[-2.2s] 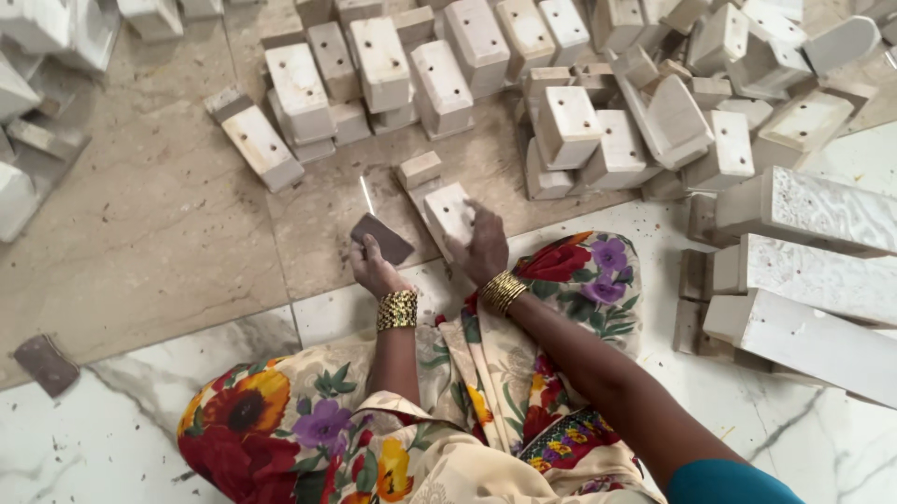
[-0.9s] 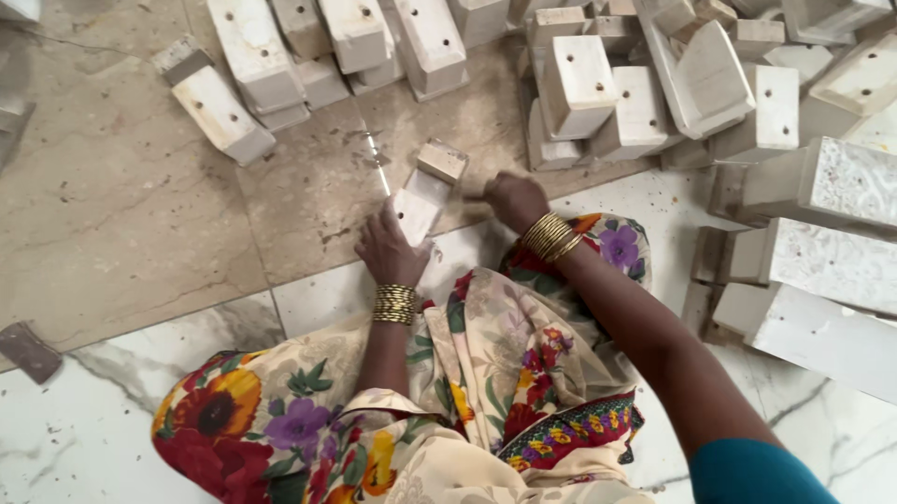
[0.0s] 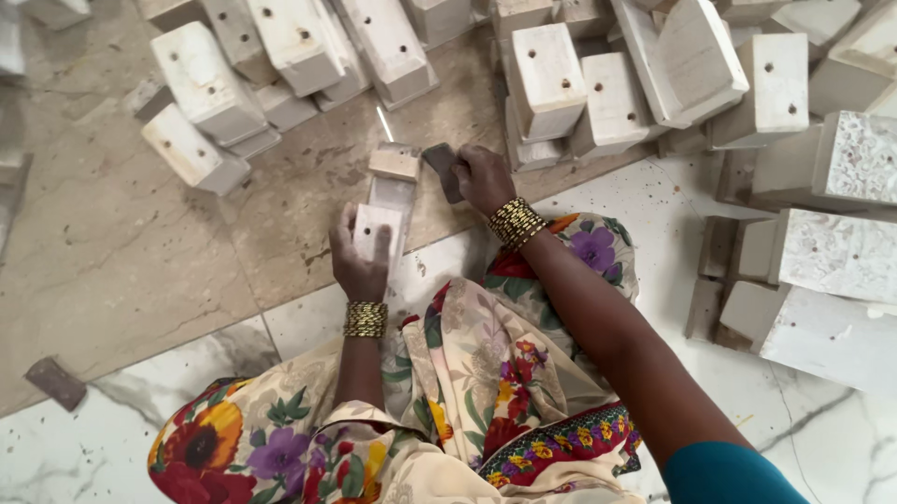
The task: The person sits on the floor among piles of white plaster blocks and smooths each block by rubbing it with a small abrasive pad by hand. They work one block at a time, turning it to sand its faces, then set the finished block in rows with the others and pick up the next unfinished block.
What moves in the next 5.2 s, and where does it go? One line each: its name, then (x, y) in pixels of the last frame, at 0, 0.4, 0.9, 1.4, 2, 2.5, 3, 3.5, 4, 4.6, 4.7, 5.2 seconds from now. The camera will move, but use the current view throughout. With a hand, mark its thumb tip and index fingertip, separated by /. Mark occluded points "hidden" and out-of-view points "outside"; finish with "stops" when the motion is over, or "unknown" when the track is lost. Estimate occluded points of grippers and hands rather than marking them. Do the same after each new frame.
dark abrasive pad: (444, 169) (418, 218) (394, 263) (438, 173) (469, 126) (483, 73) outside (450, 104) (424, 194) (397, 166) (405, 176) (438, 163)
white two-hole plaster block: (383, 213) (386, 216) (404, 203) (410, 207) (476, 145) (480, 97) (478, 108) stops
cream two-hole plaster block: (296, 31) (296, 31) (296, 31) (296, 31) (296, 31) (296, 31) (295, 15) (371, 140) (371, 223) (384, 216) (386, 217) (407, 232)
left hand: (385, 227)/(349, 207) (332, 233)/(351, 211) (308, 247)/(349, 205) (349, 242)/(383, 211) (364, 218)/(402, 199) (354, 220)/(388, 202) (375, 202)/(404, 193) (362, 189)/(373, 172) (399, 204)/(356, 193) (417, 235)/(371, 212) (416, 235)/(370, 211) (424, 255)/(376, 225)
right hand: (456, 169)/(461, 167) (421, 219)/(421, 222) (405, 268)/(389, 253) (418, 212)/(429, 176) (466, 167)/(470, 138) (480, 111)/(487, 81) (323, 29)/outside (408, 160)/(444, 115) (421, 202)/(413, 181) (383, 188)/(391, 178) (410, 196)/(405, 188) (446, 168)/(452, 164)

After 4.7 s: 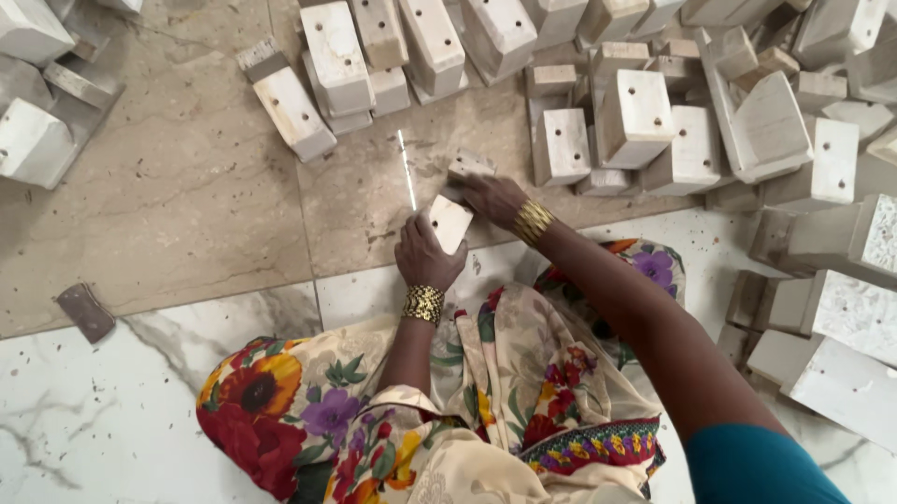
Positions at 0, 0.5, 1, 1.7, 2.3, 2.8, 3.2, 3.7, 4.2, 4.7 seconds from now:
dark abrasive pad: (460, 183) (495, 178) (485, 191) (451, 263) (457, 200) (429, 236) (477, 217) (501, 191) (486, 186) (505, 207)
cream two-hole plaster block: (453, 213) (468, 231) (455, 227) (444, 222) (441, 212) (457, 189) (461, 202) (457, 208) (463, 206) (455, 193)
left hand: (461, 240)/(425, 208) (466, 260)/(429, 222) (455, 250)/(414, 220) (424, 274)/(394, 212) (438, 258)/(397, 219) (424, 232)/(372, 204) (445, 212)/(438, 210) (462, 256)/(411, 197) (473, 258)/(402, 199) (450, 237)/(405, 205)
right hand: (461, 203)/(457, 195) (499, 185)/(505, 182) (473, 196)/(467, 189) (452, 254)/(448, 243) (457, 201)/(456, 196) (435, 232)/(426, 226) (480, 208)/(477, 205) (505, 185)/(510, 180) (475, 193)/(478, 187) (507, 203)/(509, 204)

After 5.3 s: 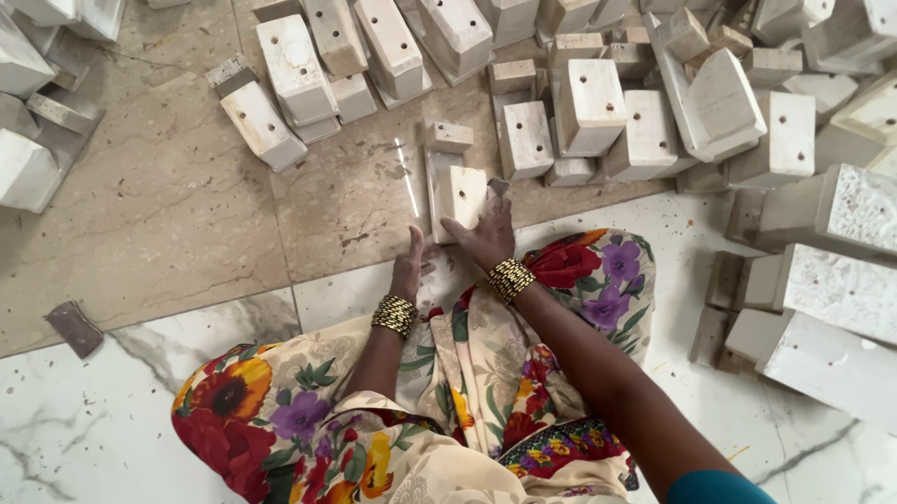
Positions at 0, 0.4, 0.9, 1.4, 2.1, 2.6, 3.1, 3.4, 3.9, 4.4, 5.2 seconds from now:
dark abrasive pad: (498, 188) (547, 129) (540, 100) (419, 24) (461, 160) (438, 264) (449, 273) (463, 228) (417, 157) (478, 166) (475, 215)
cream two-hole plaster block: (454, 189) (505, 128) (530, 105) (536, 113) stops
long white plaster block: (388, 42) (388, 42) (388, 42) (386, 32) (423, 138) (426, 188) (423, 184) (422, 183) (420, 193) (426, 203) (420, 189)
left hand: (412, 226)/(427, 235) (404, 226)/(430, 220) (412, 227)/(428, 223) (398, 221)/(408, 219) (409, 200)/(393, 198) (431, 227)/(381, 195) (415, 232)/(370, 209) (421, 231)/(372, 210) (429, 233)/(385, 205) (421, 246)/(380, 218) (424, 223)/(378, 201)
right hand: (441, 221)/(488, 185) (483, 168)/(536, 128) (516, 137)/(540, 104) (385, 78)/(422, 13) (432, 197)/(470, 145) (477, 209)/(475, 199) (451, 265)/(458, 243) (477, 233)/(476, 207) (415, 159)/(414, 151) (494, 176)/(498, 169) (490, 207)/(491, 207)

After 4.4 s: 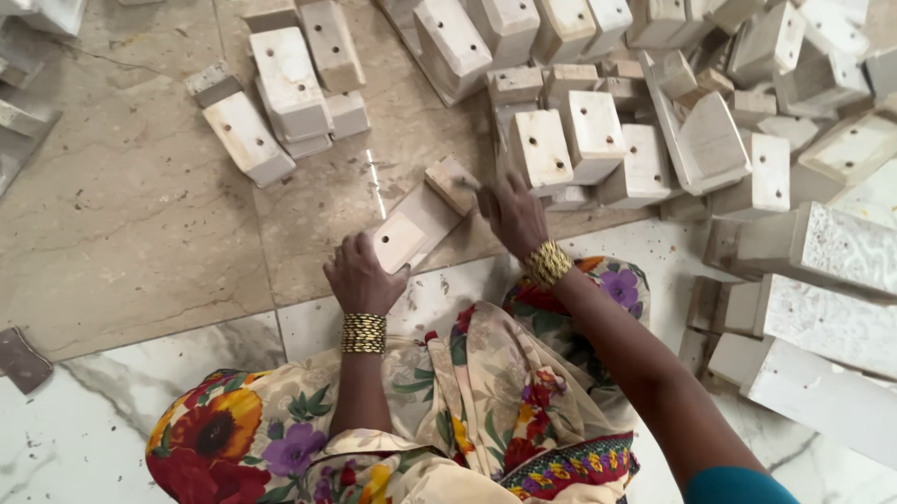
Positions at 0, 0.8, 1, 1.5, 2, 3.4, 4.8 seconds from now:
dark abrasive pad: (472, 188) (465, 235) (466, 210) (386, 303) (405, 224) (339, 251) (411, 299)
long white plaster block: (418, 223) (412, 208) (403, 218) (406, 213) (424, 190) (426, 182) (414, 195)
left hand: (409, 265)/(368, 236) (413, 241)/(366, 218) (352, 240)/(345, 253) (369, 250)/(362, 246) (346, 232)/(381, 231) (330, 231)/(331, 237) (408, 276)/(406, 274)
right hand: (484, 196)/(488, 190) (477, 226)/(478, 225) (473, 205)/(473, 200) (395, 302)/(388, 296) (404, 217)/(402, 207) (381, 207)/(441, 162) (411, 220)/(423, 175)

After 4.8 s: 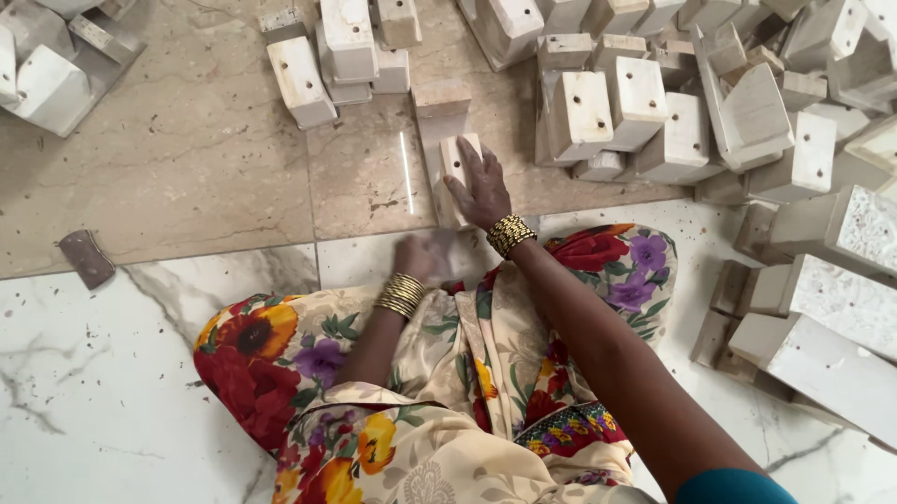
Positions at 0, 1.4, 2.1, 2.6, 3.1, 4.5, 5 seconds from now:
dark abrasive pad: (439, 255) (378, 191) (511, 177) (456, 168) (441, 159) (500, 198) (445, 152)
long white plaster block: (453, 154) (447, 160) (445, 177) (444, 187) (446, 185) (432, 186) (431, 184)
left hand: (437, 238)/(436, 236) (373, 184)/(366, 181) (430, 222)/(408, 169) (439, 215)/(409, 173) (439, 214)/(410, 172) (432, 213)/(398, 178) (325, 187)/(372, 168)
right hand: (447, 182)/(463, 139) (423, 187)/(453, 152) (522, 181)/(527, 177) (462, 183)/(460, 168) (450, 159)/(456, 155) (509, 195)/(511, 197) (451, 164)/(436, 148)

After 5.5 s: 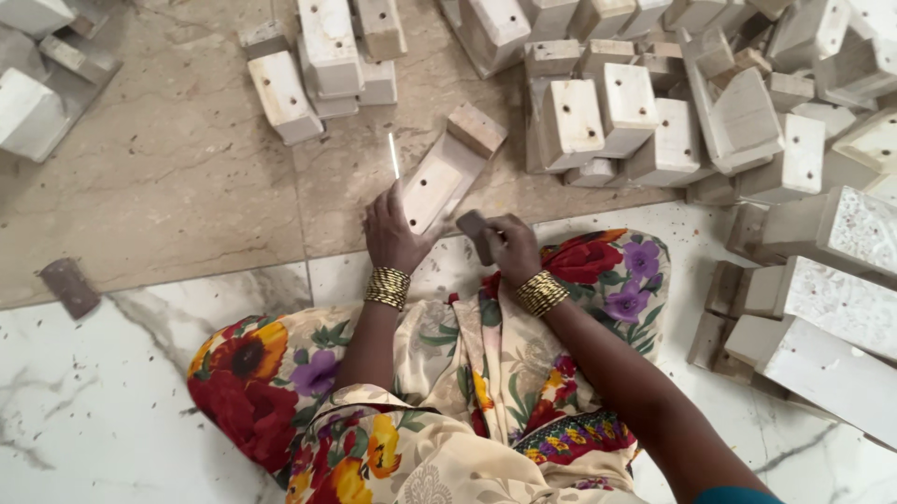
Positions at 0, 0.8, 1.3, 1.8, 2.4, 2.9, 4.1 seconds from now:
dark abrasive pad: (476, 235) (490, 213) (468, 206) (439, 216) (425, 220) (502, 83) (385, 267)
long white plaster block: (443, 175) (444, 179) (442, 171) (448, 175) (442, 172) (442, 175) (407, 167)
left hand: (443, 226)/(393, 183) (392, 209)/(417, 213) (394, 204)/(421, 210) (435, 247)/(386, 193) (423, 262)/(359, 197) (423, 262)/(370, 200) (341, 205)/(345, 199)
right hand: (488, 229)/(485, 222) (495, 209)/(494, 213) (473, 202)/(465, 199) (448, 212)/(444, 214) (434, 215)/(442, 214) (498, 83)/(506, 80) (402, 271)/(399, 265)

